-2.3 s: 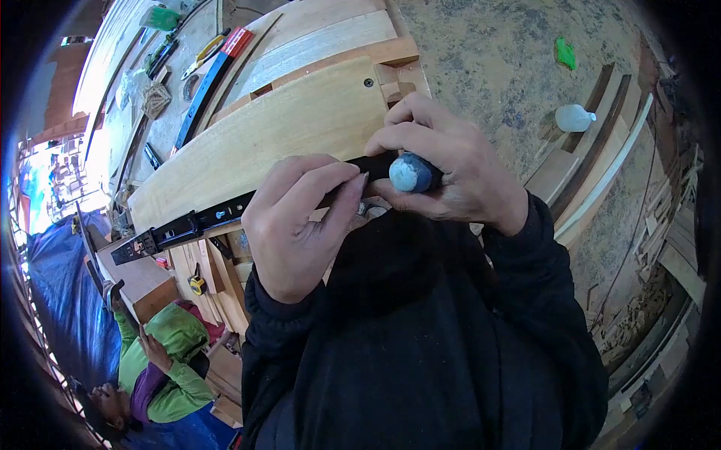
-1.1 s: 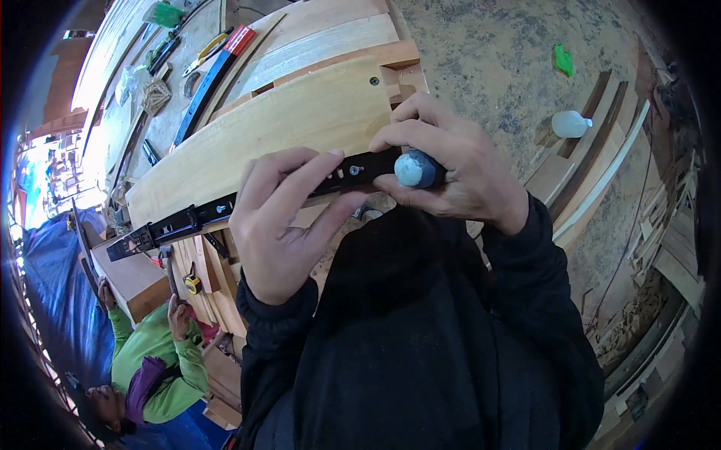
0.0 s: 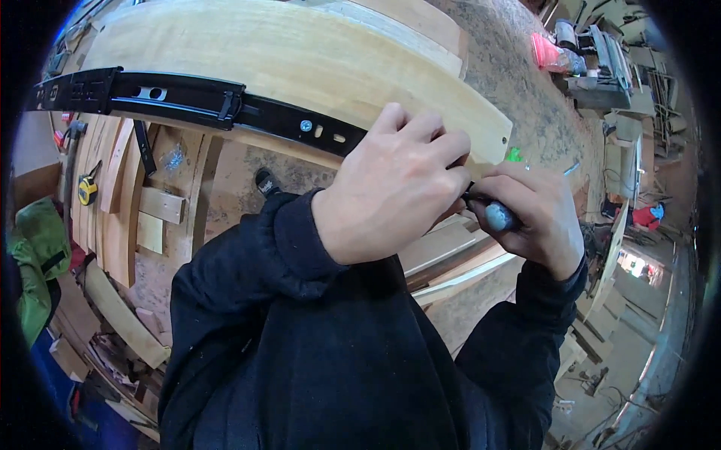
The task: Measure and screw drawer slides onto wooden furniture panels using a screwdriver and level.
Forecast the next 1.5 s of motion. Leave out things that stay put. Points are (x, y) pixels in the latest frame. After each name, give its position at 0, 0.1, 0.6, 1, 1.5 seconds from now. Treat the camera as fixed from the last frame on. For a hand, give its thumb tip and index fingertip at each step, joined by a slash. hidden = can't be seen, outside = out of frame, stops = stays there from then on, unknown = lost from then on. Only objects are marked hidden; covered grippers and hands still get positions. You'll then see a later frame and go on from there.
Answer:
blue-handled screwdriver: (496, 215) (495, 213) (501, 215) (497, 213) (643, 276)
right hand: (488, 212)/(482, 190) (488, 213)/(484, 191) (490, 211)/(487, 188) (488, 210)/(493, 195) (666, 371)/(665, 360)

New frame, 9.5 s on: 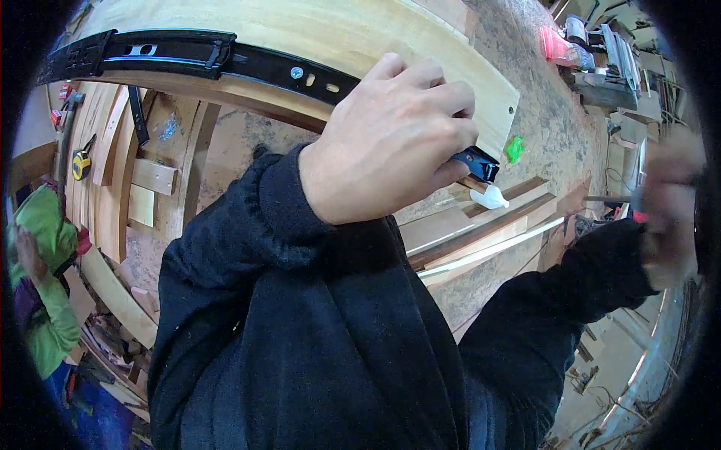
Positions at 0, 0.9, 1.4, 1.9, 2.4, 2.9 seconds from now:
blue-handled screwdriver: hidden (511, 201) (519, 186) (505, 193) (511, 184) (514, 181)
left hand: (449, 166)/(455, 140) (445, 162)/(458, 138) (446, 161)/(449, 139) (461, 156)/(456, 137) (458, 157)/(456, 137) (446, 162)/(455, 139)

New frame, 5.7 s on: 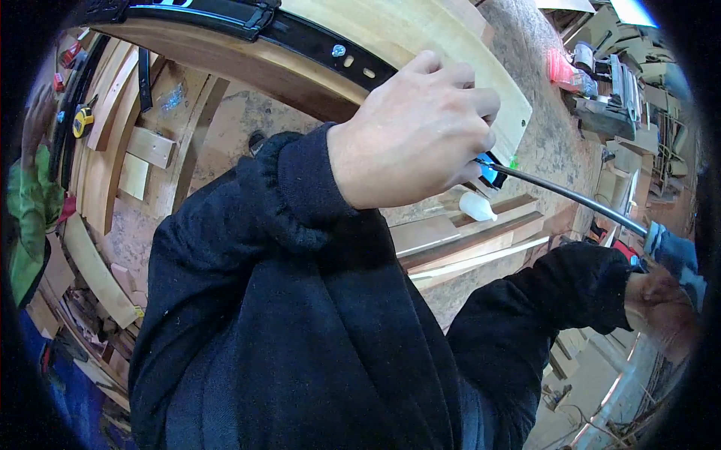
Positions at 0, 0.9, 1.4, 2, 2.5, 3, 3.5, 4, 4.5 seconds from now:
blue-handled screwdriver: hidden hidden (639, 259) (633, 248) (642, 246) (636, 261) (636, 224) (636, 244) (661, 242)
left hand: (464, 165)/(467, 143) (465, 171)/(468, 150) (473, 179)/(470, 161) (462, 167)/(462, 143) (469, 157)/(470, 138) (472, 150)/(472, 130) (469, 152)/(470, 132) (473, 159)/(476, 133) (618, 272)/(688, 226)

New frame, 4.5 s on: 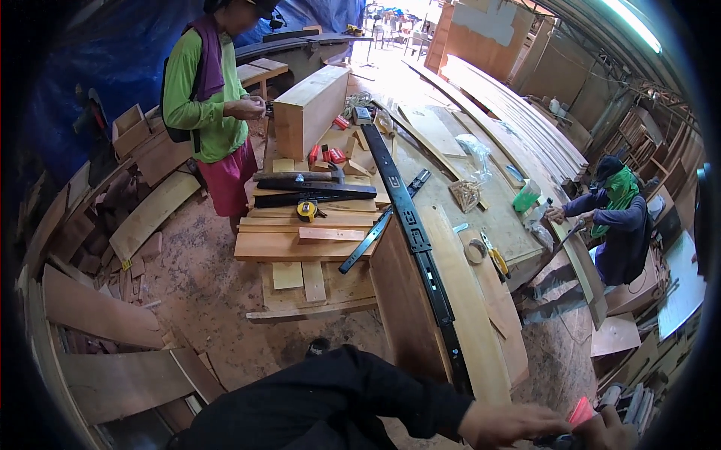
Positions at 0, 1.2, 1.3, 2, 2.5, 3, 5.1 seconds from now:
blue-handled screwdriver: (560, 441) (569, 445) (580, 437) (574, 413) (558, 417) (579, 417) outside
left hand: outside/(582, 427) outside/(575, 438) outside/(572, 441) (557, 435)/(546, 432) (540, 438)/(569, 420) (557, 436)/(563, 429) (436, 388)/(498, 381)
right hand: outside/(580, 424) (575, 449)/(577, 439) outside/(586, 432) (588, 437)/(592, 418) (588, 429)/(589, 417) (577, 447)/(602, 396) outside

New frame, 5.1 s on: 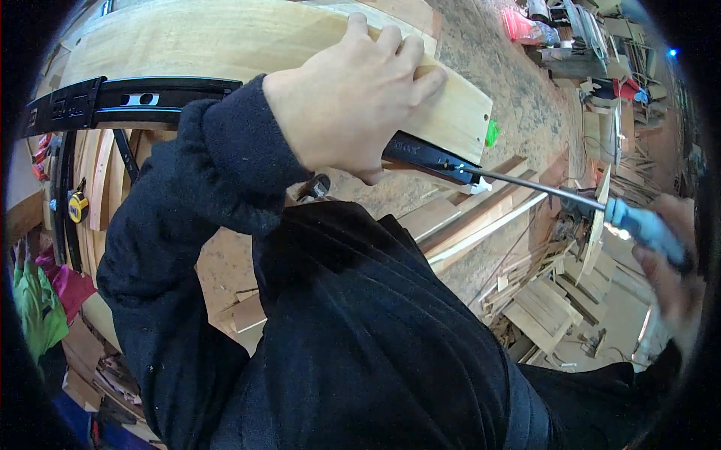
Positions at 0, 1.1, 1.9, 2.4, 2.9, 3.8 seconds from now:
blue-handled screwdriver: (603, 208) (605, 206) (646, 197) (592, 218) stops
small silver screw: (449, 166) hidden hidden (459, 167) (460, 165) (464, 162)
left hand: (360, 136)/(437, 65) (374, 165)/(445, 82) (375, 161)/(453, 83) (383, 144)/(447, 77) stops
right hand: (642, 251)/(644, 237) (631, 242)/(628, 209) unknown

